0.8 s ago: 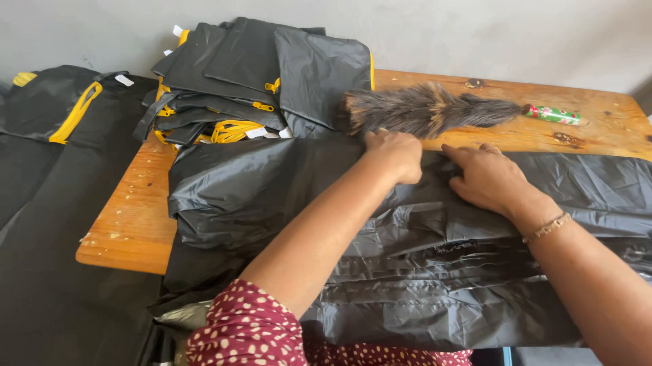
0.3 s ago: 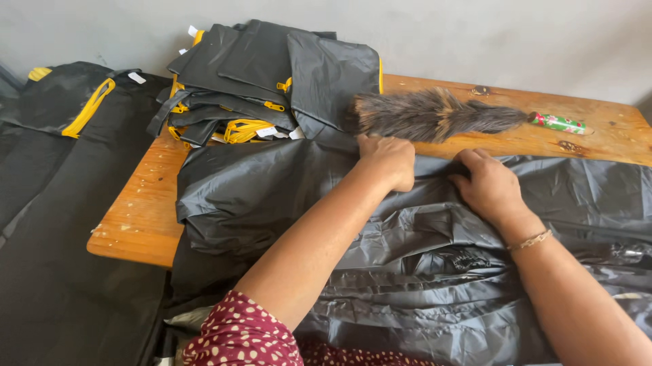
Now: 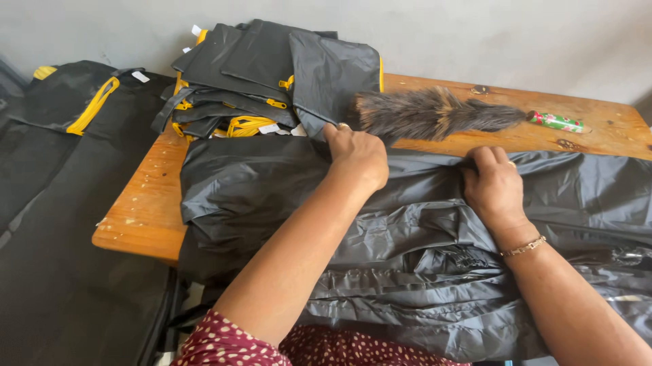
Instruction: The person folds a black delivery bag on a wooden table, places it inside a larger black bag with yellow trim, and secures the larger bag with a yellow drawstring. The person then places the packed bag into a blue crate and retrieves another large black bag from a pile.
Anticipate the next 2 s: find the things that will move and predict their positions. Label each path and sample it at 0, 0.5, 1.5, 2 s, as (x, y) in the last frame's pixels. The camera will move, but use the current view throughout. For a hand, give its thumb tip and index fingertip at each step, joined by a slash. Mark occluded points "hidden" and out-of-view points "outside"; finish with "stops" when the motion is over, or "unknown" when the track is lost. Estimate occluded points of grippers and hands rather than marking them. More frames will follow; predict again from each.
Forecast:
black delivery bag: (423, 242) (421, 221) (411, 220) (409, 219)
left hand: (369, 161)/(365, 151) (347, 115)/(353, 124) (420, 180)/(408, 147) (419, 180)/(407, 148)
right hand: (467, 170)/(471, 158) (491, 158)/(495, 149) (462, 154)/(460, 145) (459, 129)/(457, 122)

